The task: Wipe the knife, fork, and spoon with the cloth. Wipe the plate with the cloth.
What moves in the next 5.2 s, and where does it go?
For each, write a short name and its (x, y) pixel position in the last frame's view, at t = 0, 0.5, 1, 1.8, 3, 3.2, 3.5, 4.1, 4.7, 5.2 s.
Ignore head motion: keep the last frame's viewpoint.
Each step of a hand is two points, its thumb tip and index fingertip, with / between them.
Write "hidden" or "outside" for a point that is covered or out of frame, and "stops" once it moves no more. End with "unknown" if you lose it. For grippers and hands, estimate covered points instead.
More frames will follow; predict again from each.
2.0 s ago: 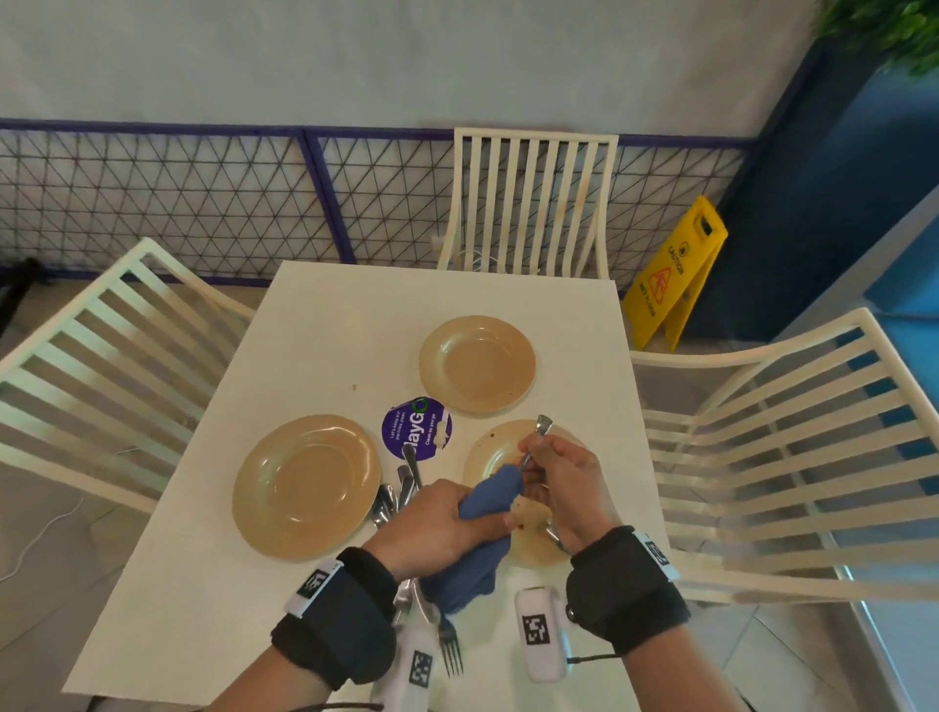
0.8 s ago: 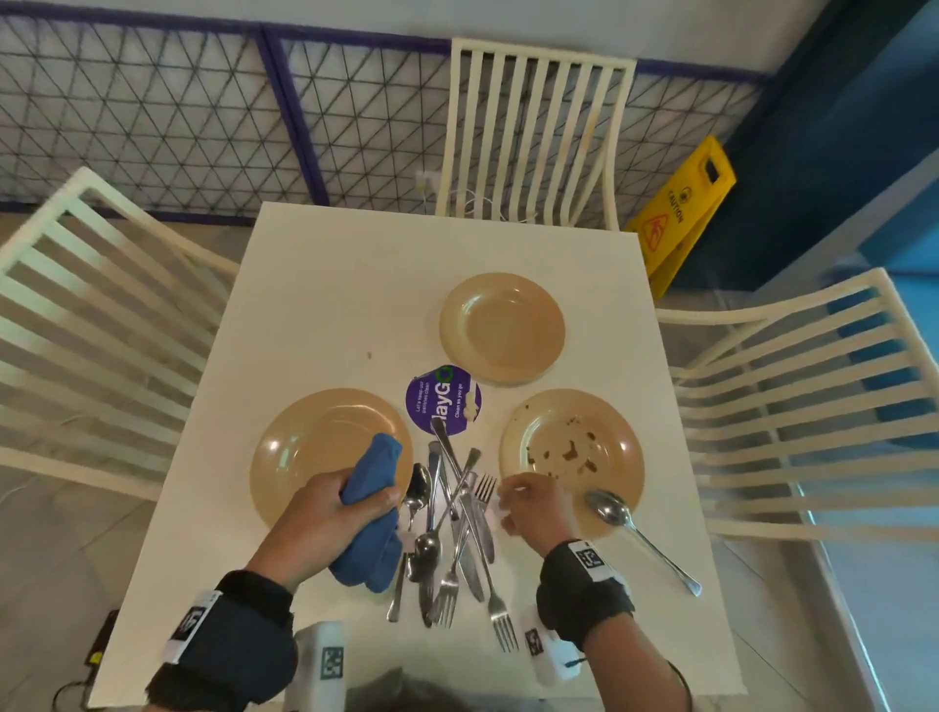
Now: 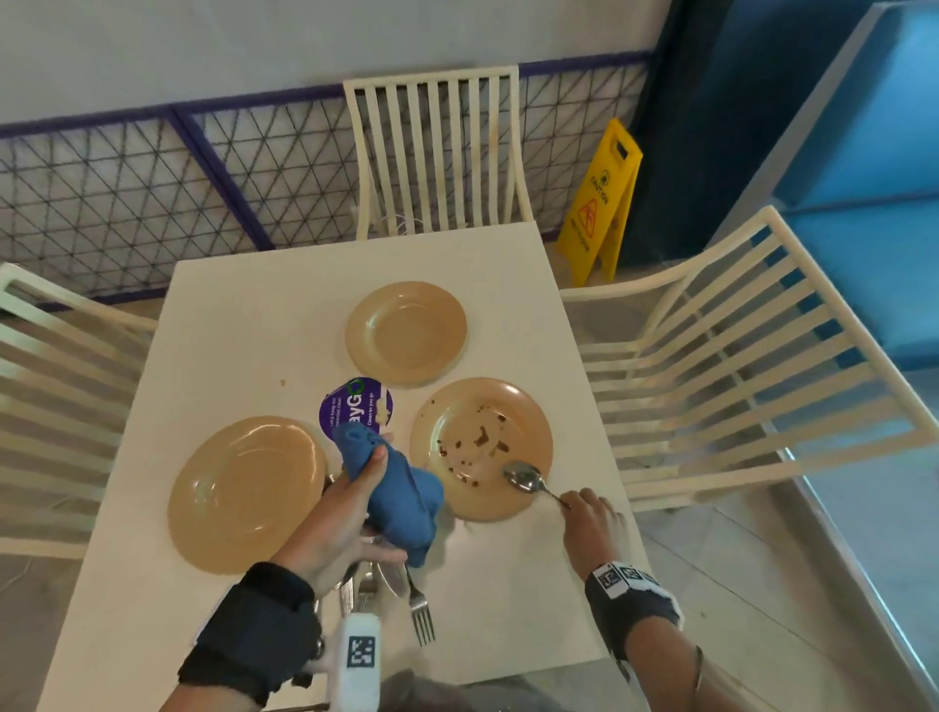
blue cloth: (396, 496) (452, 446) (432, 376) (400, 403) (317, 488) (301, 510) (227, 527) (248, 538) (459, 453) (573, 428)
tan plate: (481, 448) (481, 448) (481, 448) (481, 448) (481, 448) (481, 448) (481, 448) (481, 448) (482, 451) (518, 420)
metal spoon: (553, 496) (539, 464) (493, 466) (423, 491) (308, 463) (314, 453) (349, 486) (367, 510) stops
left hand: (385, 447)/(394, 445) (440, 473)/(442, 448) (443, 385)/(403, 350) (418, 417)/(403, 395) (322, 495)/(322, 429) (305, 514)/(306, 451) (232, 542)/(235, 480) (248, 550)/(244, 509) (462, 465)/(448, 418) (582, 454)/(569, 416)
right hand: (569, 508)/(559, 503) (547, 478)/(530, 488) (501, 459)/(475, 474) (434, 459)/(415, 481) (370, 421)/(350, 436) (373, 396)/(360, 408) (382, 418)/(374, 428) (415, 449)/(412, 444) (534, 444)/(542, 429) (578, 447)/(567, 427)

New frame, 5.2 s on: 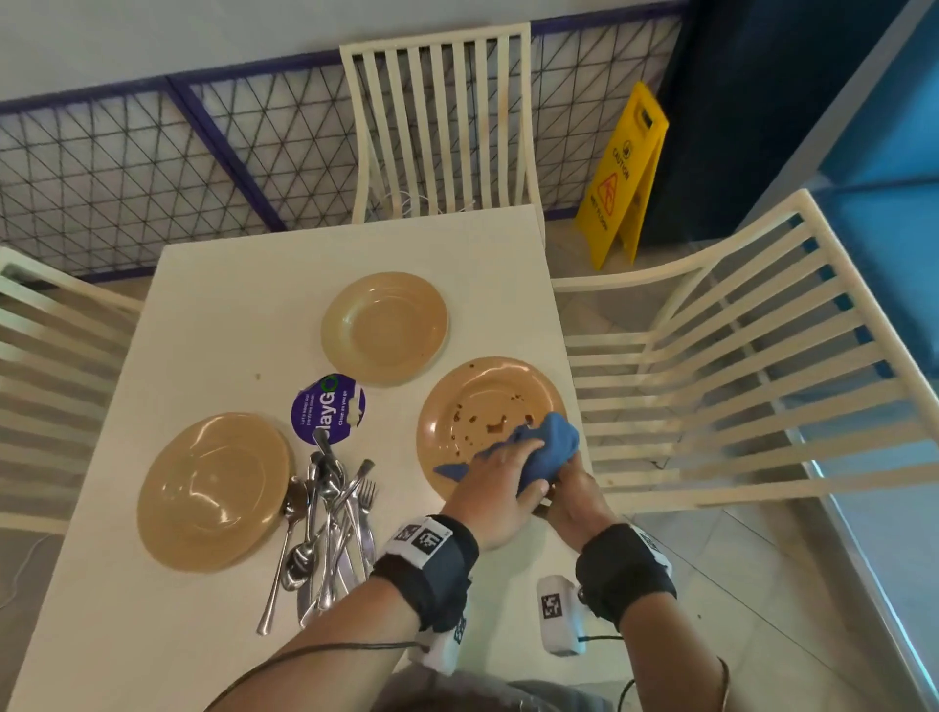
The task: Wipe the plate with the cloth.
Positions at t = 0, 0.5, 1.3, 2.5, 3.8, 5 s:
blue cloth: (537, 449) (474, 436) (463, 405) (481, 444) (442, 443) (381, 391)
tan plate: (491, 429) (507, 457) (485, 468) (472, 445) (500, 441) (471, 424)
left hand: (543, 479)/(536, 435) (450, 470)/(453, 443) (431, 440)/(446, 383) (504, 482)/(513, 409) (408, 492)/(445, 426) (353, 413)/(366, 370)
right hand: (548, 464)/(539, 442) (581, 453)/(564, 434) (561, 457)/(536, 438) (552, 426)/(521, 412) (592, 418)/(558, 408) (549, 411)/(526, 396)

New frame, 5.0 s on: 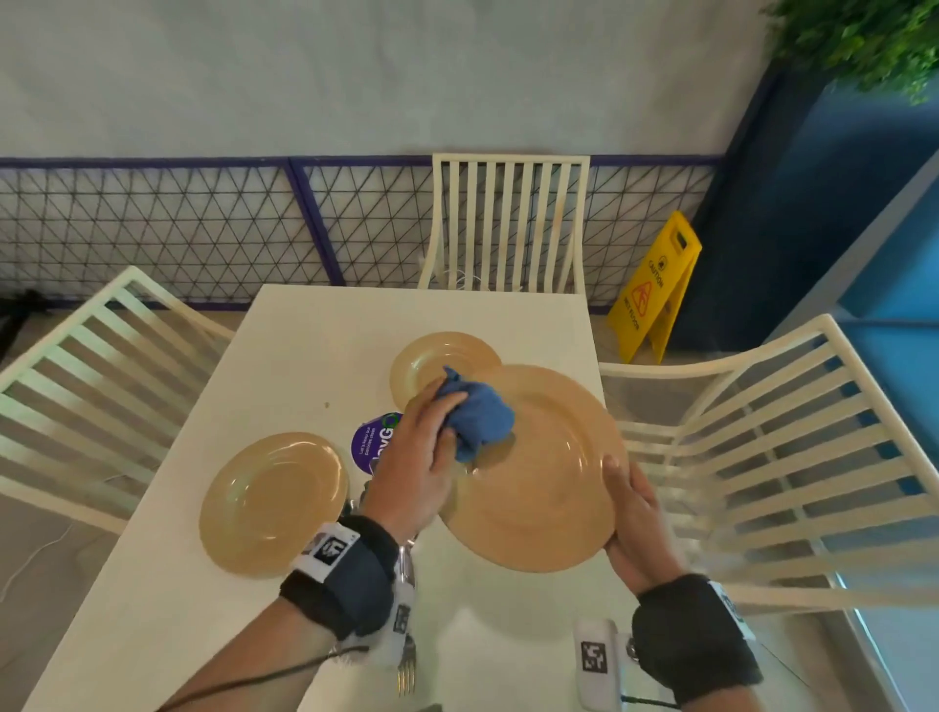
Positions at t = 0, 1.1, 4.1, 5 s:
blue cloth: (475, 415) (550, 483) (496, 538) (398, 529)
tan plate: (531, 467) hidden (509, 464) (560, 483)
left hand: (450, 430)/(465, 397) (534, 519)/(559, 489) (459, 467)/(487, 467) (389, 514)/(403, 483)

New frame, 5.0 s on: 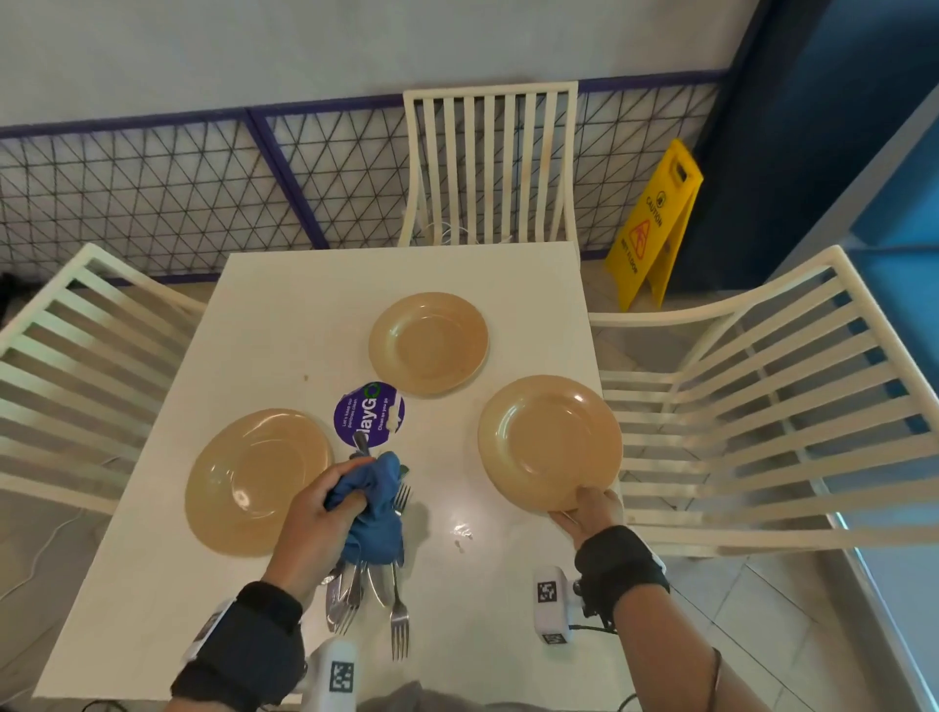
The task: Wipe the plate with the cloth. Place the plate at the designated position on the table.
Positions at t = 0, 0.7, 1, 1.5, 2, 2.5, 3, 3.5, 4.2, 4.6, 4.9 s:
blue cloth: (371, 511) (157, 570) (122, 612) (79, 606) stops
tan plate: (260, 482) (260, 482) (260, 482) (260, 482) (261, 481) (224, 416) (223, 399) (215, 396) stops
tan plate: (428, 344) (428, 344) (428, 344) (428, 344) (428, 344) (428, 344) (428, 344) (428, 344) (428, 333) (401, 283) (402, 280)
left hand: (364, 493)/(377, 462) (157, 587)/(162, 559) (116, 640)/(120, 612) (144, 550)/(155, 538) (191, 512)/(193, 481) (140, 437)/(164, 410) (141, 411)/(151, 391) (250, 372)/(262, 367) (373, 353)/(379, 339) (351, 294)/(359, 285) (351, 289)/(364, 281)
right hand: (574, 491)/(579, 477) (481, 542)/(475, 548) (428, 545)/(426, 551) (323, 535)/(320, 546) (282, 514)/(300, 499) (241, 450)/(275, 435) (240, 425)/(269, 422) (367, 391)/(371, 384) (464, 346)/(477, 352) (436, 304)/(440, 302) (434, 299)/(449, 297)

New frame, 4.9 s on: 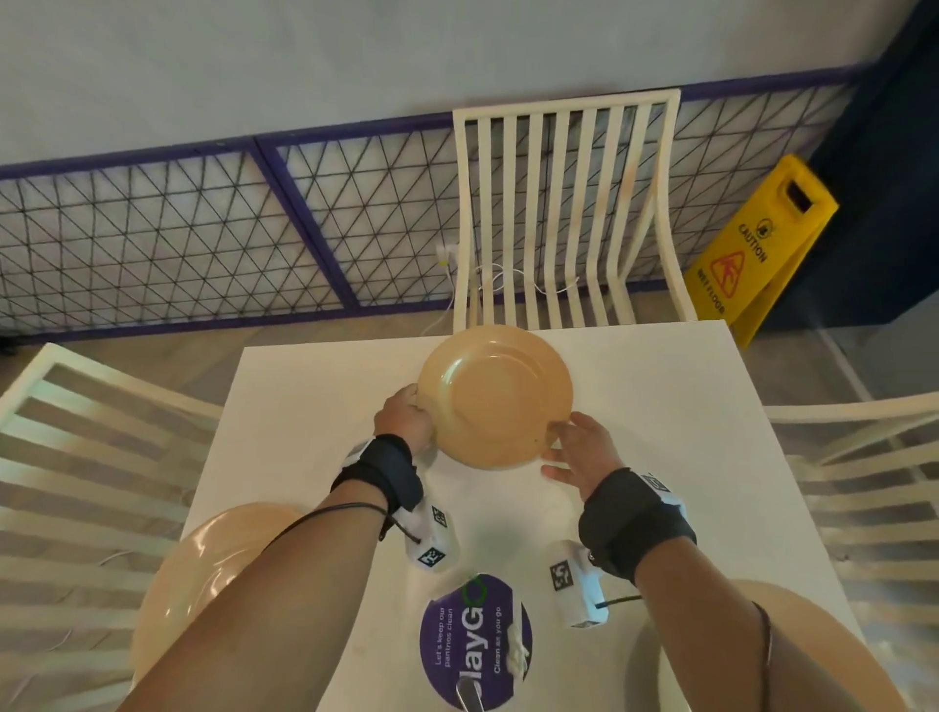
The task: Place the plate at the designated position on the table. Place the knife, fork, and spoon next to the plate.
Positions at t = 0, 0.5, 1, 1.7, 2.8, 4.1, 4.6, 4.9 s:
tan plate: (785, 675) (785, 675) (757, 702) (740, 642) (748, 635) stops
left hand: (425, 419)/(437, 397) (497, 508)/(500, 484) outside/(653, 674) (645, 657)/(646, 594) outside outside outside outside
right hand: (550, 431)/(562, 417) (735, 562)/(715, 544) outside outside outside outside outside outside

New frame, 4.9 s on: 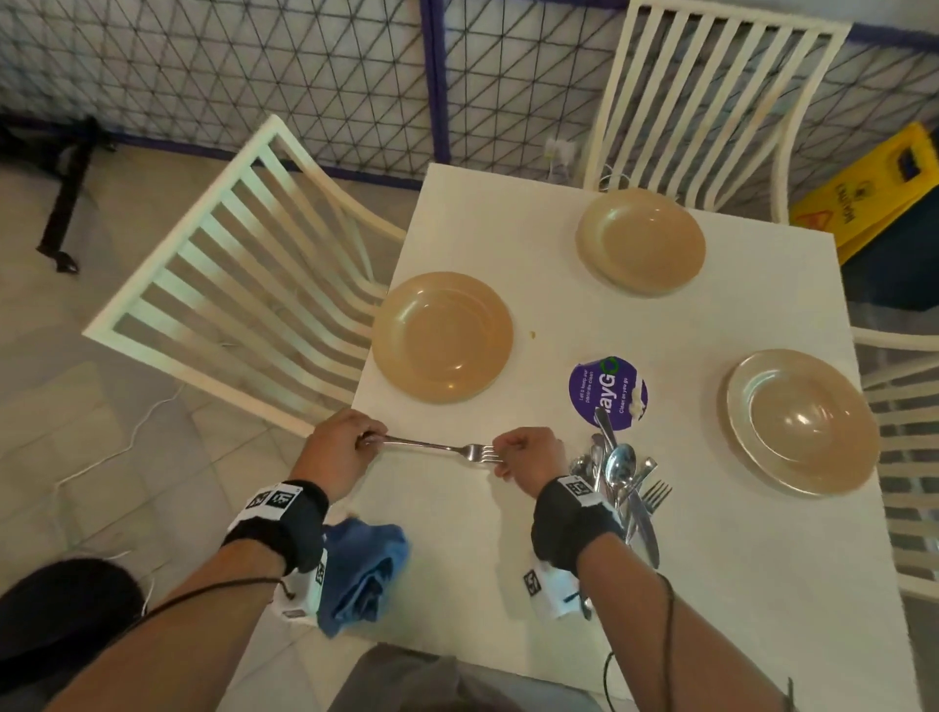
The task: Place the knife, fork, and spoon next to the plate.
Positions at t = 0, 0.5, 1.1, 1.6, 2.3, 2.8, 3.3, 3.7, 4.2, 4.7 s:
metal fork: (433, 446) (412, 419) stops
metal table knife: (629, 487) (629, 487) (629, 487) (622, 481) (644, 485) (737, 545) (642, 492) (518, 493) (417, 484) (414, 460)
left hand: (378, 445)/(386, 438) (360, 415)/(370, 409) (388, 433)/(398, 419) (536, 514)/(538, 506) (579, 548)/(588, 545) (607, 546)/(618, 543) (622, 451)/(613, 437) (465, 468)/(467, 470) (363, 488)/(375, 470) (364, 457)/(372, 447)
right hand: (511, 453)/(495, 455) (481, 429)/(466, 426) (608, 470)/(597, 476) (644, 520)/(654, 522) (689, 539)/(670, 536) (788, 597)/(777, 606) (705, 568)/(692, 565) (604, 524)/(589, 518) (482, 501)/(474, 490) (464, 479)/(461, 471)

